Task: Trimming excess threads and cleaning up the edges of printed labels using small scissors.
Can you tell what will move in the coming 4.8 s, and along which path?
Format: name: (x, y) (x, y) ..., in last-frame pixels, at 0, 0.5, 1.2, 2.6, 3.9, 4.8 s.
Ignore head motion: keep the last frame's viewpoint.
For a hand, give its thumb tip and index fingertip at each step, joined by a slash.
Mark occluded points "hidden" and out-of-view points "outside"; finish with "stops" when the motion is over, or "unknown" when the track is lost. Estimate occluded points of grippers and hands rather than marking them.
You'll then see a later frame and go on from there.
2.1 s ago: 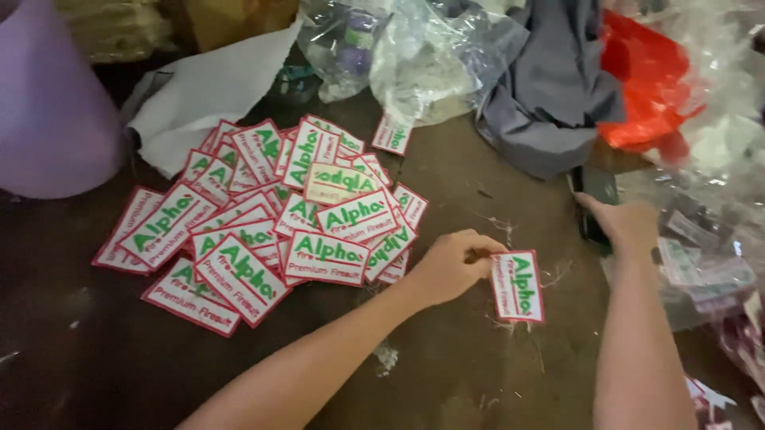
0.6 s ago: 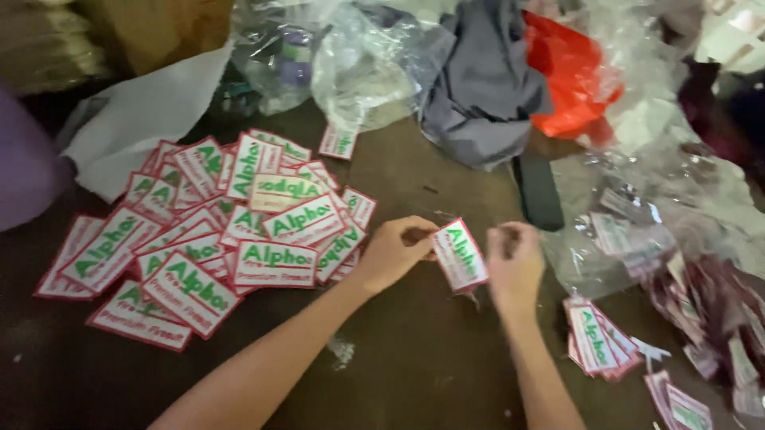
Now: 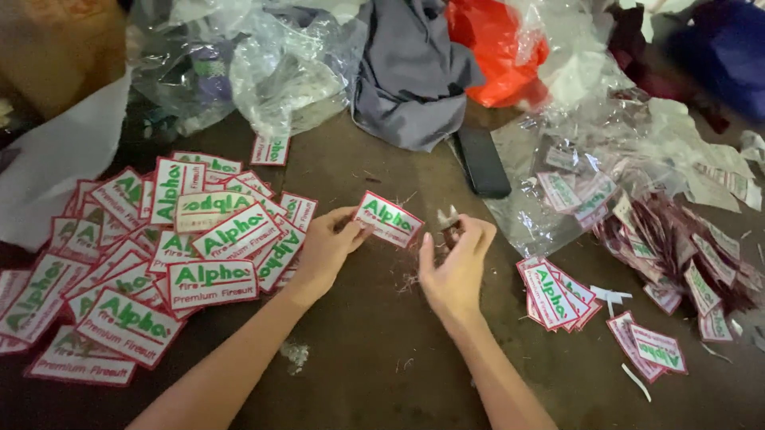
small thread snips: (449, 227) (395, 235) (402, 235) (398, 230) (394, 232) (454, 228)
right hand: (429, 237)/(455, 221) (389, 251)/(408, 244) (393, 253)/(414, 242) (393, 250)/(409, 242) (392, 250)/(406, 239) (426, 227)/(427, 229)

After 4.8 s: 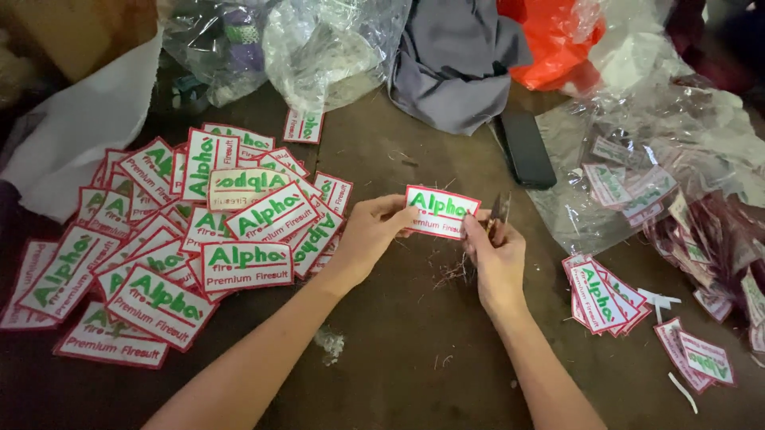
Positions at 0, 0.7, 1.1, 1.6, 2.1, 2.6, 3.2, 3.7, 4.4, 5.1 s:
red-bordered Alpha label: (442, 213) (397, 205) (407, 213) (403, 211) (395, 204) (399, 210) (406, 213) (406, 213) (406, 198) (408, 193)
small thread snips: (498, 219) (446, 216) (463, 211) (442, 225) (445, 222) (448, 226) stops
left hand: (420, 211)/(422, 203) (415, 222)/(408, 220) (427, 232)/(417, 230) (420, 227)/(408, 217) (406, 224)/(395, 210) (423, 226)/(407, 215) (428, 235)/(412, 222) (431, 235)/(423, 214) (425, 228)/(421, 211) (424, 228)/(423, 218)
right hand: (468, 217)/(468, 219) (444, 232)/(460, 216) (456, 226)/(470, 212) (442, 238)/(453, 230) (446, 234)/(461, 227) (447, 237)/(463, 230) (447, 239)/(461, 228) (449, 237)/(458, 234) (452, 237)/(462, 228) (451, 234)/(467, 223)

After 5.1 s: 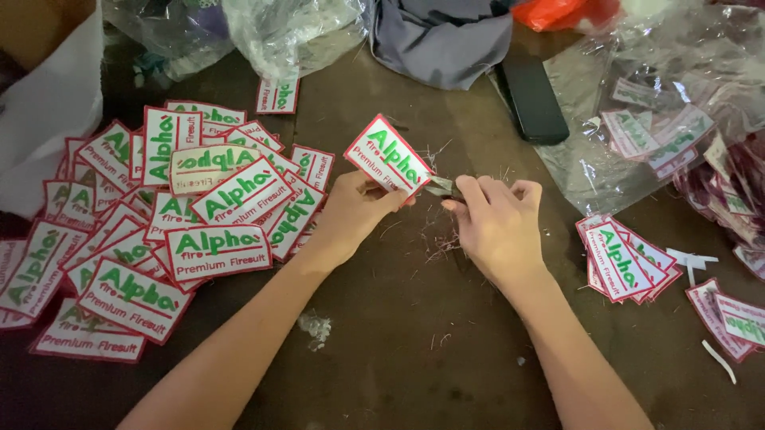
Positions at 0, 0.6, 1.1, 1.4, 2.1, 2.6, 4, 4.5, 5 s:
small thread snips: (443, 188) (439, 188) (437, 187) (438, 187) (432, 185) stops
left hand: (410, 194)/(410, 184) (409, 192)/(410, 180) (407, 189)/(408, 179) (409, 187)/(409, 179) (409, 189)/(399, 169) stops
right hand: (443, 200)/(461, 186) (444, 196)/(455, 198) (435, 201)/(457, 193) (436, 200)/(458, 194) (439, 194)/(455, 198) (437, 193)/(451, 198) (430, 194)/(448, 195) (429, 197)/(448, 203) (431, 200)/(444, 199)

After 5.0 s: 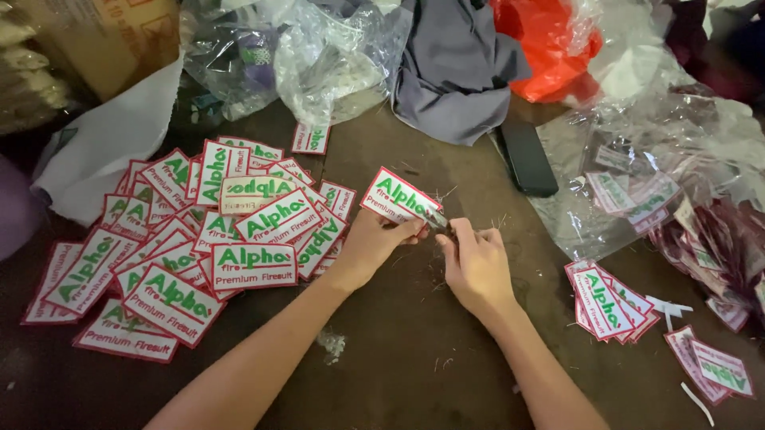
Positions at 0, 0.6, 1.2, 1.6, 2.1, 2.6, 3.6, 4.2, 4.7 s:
red-bordered Alpha label: (400, 201) (399, 202) (398, 201) (418, 218) (432, 212) stops
small thread snips: (439, 222) (435, 224) (439, 222) (472, 242) (444, 231) (434, 236) (438, 230) stops
left hand: (421, 223)/(417, 210) (420, 223)/(418, 210) (419, 223)/(417, 211) (431, 235)/(434, 228) (412, 215)/(419, 211) (410, 210)/(423, 206) (422, 225)/(430, 217) (422, 225)/(426, 211) (419, 222)/(423, 206)
right hand: (439, 239)/(451, 239) (439, 236)/(451, 241) (442, 234)/(452, 241) (448, 234)/(447, 238) (437, 245)/(455, 227) (431, 253)/(448, 242) (434, 247)/(448, 241) stops

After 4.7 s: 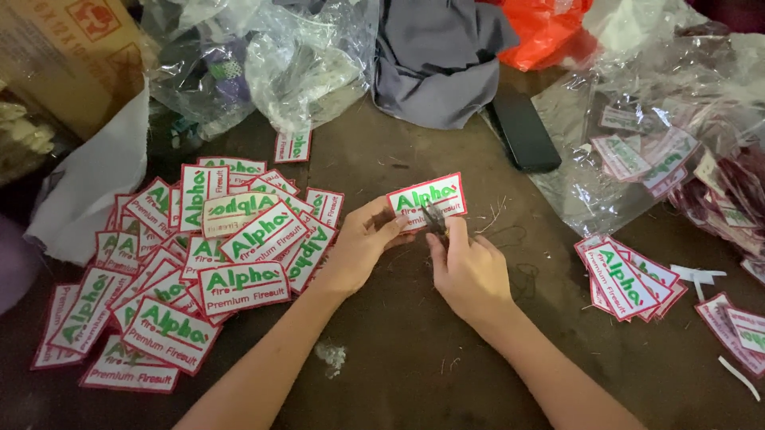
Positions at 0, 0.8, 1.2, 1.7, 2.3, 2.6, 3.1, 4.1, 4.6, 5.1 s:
red-bordered Alpha label: (427, 202) (425, 201) (426, 202) (424, 202) (419, 206) (411, 212) (410, 214) (411, 213) (412, 210) (419, 221)
left hand: (408, 218)/(413, 200) (410, 222)/(416, 206) (409, 222)/(414, 204) (409, 223)/(414, 201) (408, 228)/(410, 202) (407, 219)/(409, 198) (407, 220)/(405, 209) (409, 223)/(403, 205) (408, 220)/(404, 203) (417, 229)/(415, 221)

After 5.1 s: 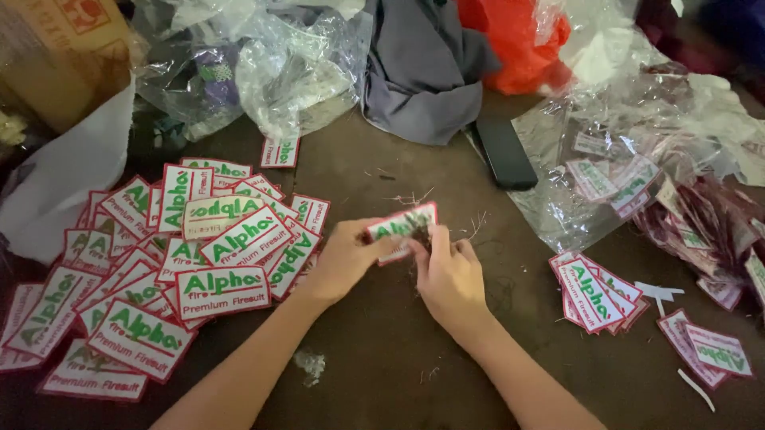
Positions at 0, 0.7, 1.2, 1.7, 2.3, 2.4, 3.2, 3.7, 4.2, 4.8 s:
red-bordered Alpha label: (403, 231) (401, 226) (359, 233) (326, 235) (285, 237) stops
small thread snips: (423, 236) (425, 227) (455, 206) (455, 200) (473, 193) (471, 194) (471, 197) (463, 201) (372, 244) (371, 242)
red-bordered Alpha label: (589, 294) (589, 294) (589, 294) (589, 294) (584, 295) (584, 295) (645, 301) (381, 255) (350, 237) (357, 242)
left hand: (401, 239)/(400, 230) (395, 233)/(392, 218) (346, 225)/(361, 221) (400, 233)/(401, 202) (576, 309)/(572, 259) (580, 314)/(574, 259) (619, 283)/(618, 274) (368, 276)/(353, 244) (333, 244)/(328, 222) (341, 250)/(343, 226)
right hand: (412, 244)/(428, 242) (420, 239)/(435, 231) (448, 212)/(463, 208) (449, 210)/(465, 214) (459, 202)/(477, 202) (461, 202)/(478, 201) (463, 205)/(479, 204) (449, 209)/(466, 200) (370, 260)/(386, 245) (370, 257)/(379, 240)

